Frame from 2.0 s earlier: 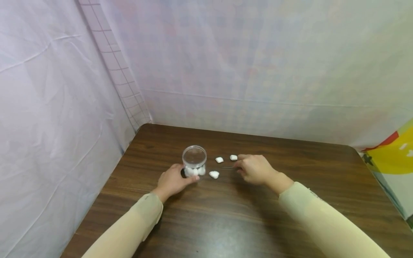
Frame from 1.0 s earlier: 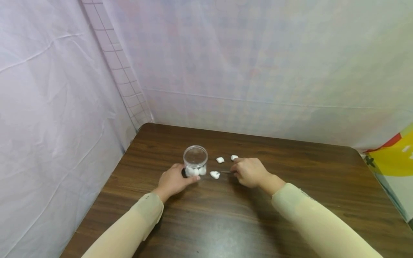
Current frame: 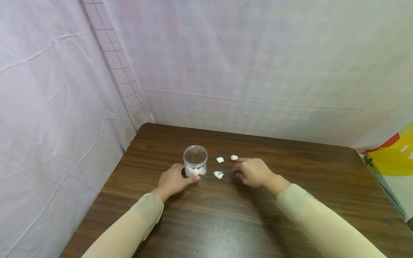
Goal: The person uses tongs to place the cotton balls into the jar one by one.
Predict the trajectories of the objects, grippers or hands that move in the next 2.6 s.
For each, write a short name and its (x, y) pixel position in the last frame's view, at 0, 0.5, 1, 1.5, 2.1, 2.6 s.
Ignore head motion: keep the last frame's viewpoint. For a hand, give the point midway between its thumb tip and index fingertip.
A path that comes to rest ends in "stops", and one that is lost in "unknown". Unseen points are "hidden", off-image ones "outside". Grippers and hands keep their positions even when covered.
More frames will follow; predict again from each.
metal tweezers: (230, 172) (230, 172) (230, 174) (235, 170) (237, 155) (221, 146)
white cotton ball: (218, 175) (218, 175) (219, 175) (223, 173) (224, 156) (207, 149)
right hand: (241, 172) (241, 172) (240, 173) (246, 170) (248, 156) (232, 147)

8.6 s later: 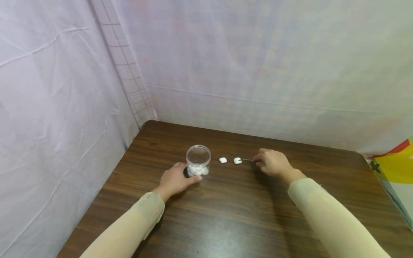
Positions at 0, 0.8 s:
metal tweezers: (249, 160) (245, 150)
white cotton ball: (237, 161) (230, 151)
right hand: (260, 162) (256, 152)

